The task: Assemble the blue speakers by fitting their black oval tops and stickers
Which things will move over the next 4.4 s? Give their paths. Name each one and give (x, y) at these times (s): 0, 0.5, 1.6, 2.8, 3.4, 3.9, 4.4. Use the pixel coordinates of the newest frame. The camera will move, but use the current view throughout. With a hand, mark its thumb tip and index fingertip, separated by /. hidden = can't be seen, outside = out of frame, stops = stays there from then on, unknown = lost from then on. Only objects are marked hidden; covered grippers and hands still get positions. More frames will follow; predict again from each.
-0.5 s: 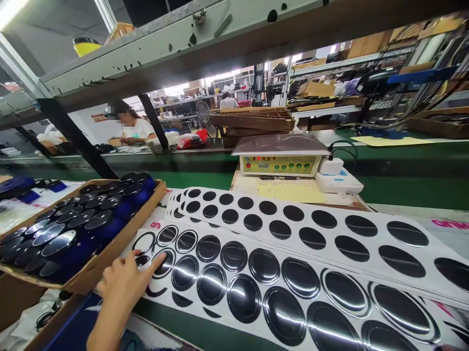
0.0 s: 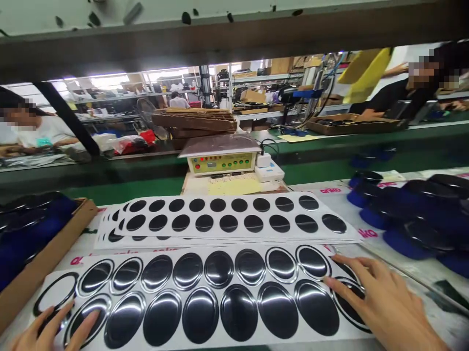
bunch of black sticker trim rings: hidden hidden hidden (360, 333) (309, 308) (317, 322) hidden
right hand: (330, 273)/(334, 259) (386, 325)/(350, 304) (396, 314)/(390, 320) (361, 306)/(363, 318) (375, 311)/(351, 279) (348, 289)/(334, 284) (330, 284)/(314, 272)

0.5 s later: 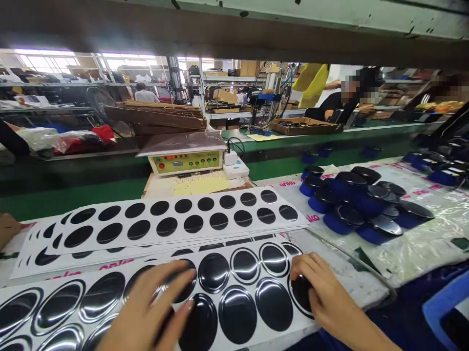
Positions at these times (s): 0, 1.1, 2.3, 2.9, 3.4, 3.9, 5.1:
white sheet of black oval stickers: (158, 307) (169, 306) stops
bunch of black sticker trim rings: hidden hidden (301, 304) (259, 293) (271, 303) hidden (231, 314)
right hand: (321, 292)/(296, 281) (327, 281)/(322, 287) (303, 280)/(304, 290) (309, 283)/(294, 260) (294, 268)/(284, 266) (280, 266)/(268, 259) (267, 263)/(257, 250)

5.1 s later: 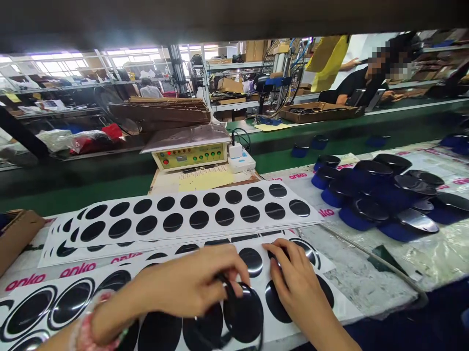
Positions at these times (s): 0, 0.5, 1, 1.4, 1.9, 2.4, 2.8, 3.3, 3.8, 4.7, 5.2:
bunch of black sticker trim rings: (233, 316) (244, 323) (225, 328) (211, 332) (205, 337) outside (226, 275) (227, 273) (225, 272) (227, 274) (225, 278)
left hand: (228, 281)/(241, 279) (240, 292)/(248, 300) unknown
right hand: (274, 262)/(264, 247) (274, 260)/(264, 248) (263, 272)/(250, 258) (245, 277)/(233, 268) (242, 277)/(230, 266) (245, 276)/(233, 263) (252, 271)/(243, 255) (250, 270)/(243, 264) stops

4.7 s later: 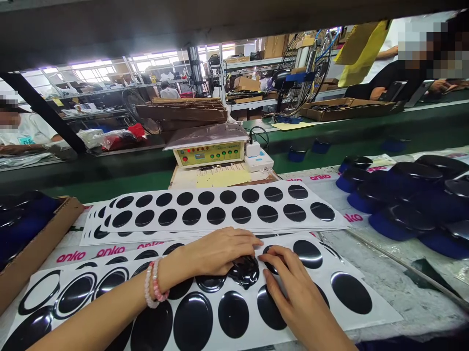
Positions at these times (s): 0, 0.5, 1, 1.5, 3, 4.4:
bunch of black sticker trim rings: (244, 270) (242, 273) (179, 271) (217, 267) (242, 308) (214, 314)
left hand: (237, 257)/(253, 262) (234, 260)/(249, 271) (178, 260)/(188, 254) (212, 256)/(232, 254) (170, 316)/(177, 288) (189, 269)/(204, 262)
right hand: (268, 271)/(259, 260) (268, 269)/(259, 260) (272, 271)/(261, 255) (243, 273)/(232, 260) (238, 294)/(236, 283) (221, 299)/(204, 282)

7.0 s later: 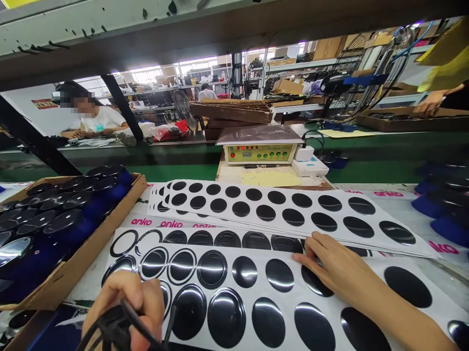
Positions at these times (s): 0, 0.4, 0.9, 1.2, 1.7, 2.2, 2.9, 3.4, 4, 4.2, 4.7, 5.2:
white sheet of black oval stickers: (253, 294) (256, 274) (249, 276) stops
bunch of black sticker trim rings: (125, 330) (229, 321) (246, 297) (239, 305) (231, 257) (208, 259) (212, 294) (173, 284) (198, 254) (162, 259) (169, 290) (141, 270)
left hand: (151, 320)/(140, 310) (232, 301)/(245, 299) (225, 278)/(252, 274) (218, 285)/(235, 291) (225, 242)/(254, 243) (196, 245)/(208, 249) (196, 274)/(224, 274) (166, 263)/(173, 266) (188, 242)/(209, 243) (169, 243)/(167, 243) (162, 274)/(190, 265) (135, 257)/(141, 253)
right hand: (294, 254)/(312, 263) (317, 244)/(316, 236) (275, 278)/(262, 263) (275, 276)/(262, 264) (257, 272)/(248, 261) (259, 270)/(250, 263) (236, 261)/(228, 259) (236, 266)/(227, 269) (236, 267)/(223, 271) (236, 267)/(223, 271) (209, 272)/(199, 268) (208, 271)/(196, 269)

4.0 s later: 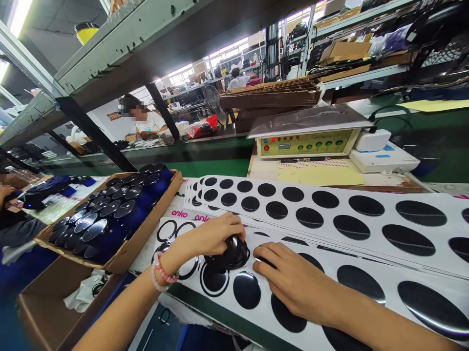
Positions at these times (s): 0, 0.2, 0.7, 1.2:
bunch of black sticker trim rings: (229, 253) (195, 253) (203, 283) (178, 259)
left hand: (219, 239)/(241, 244) (202, 239)/(199, 240) (196, 266)/(221, 263) (174, 247)/(178, 244)
right hand: (270, 275)/(256, 276) (270, 275)/(256, 276) (241, 274)/(230, 268) (240, 273)/(227, 267)

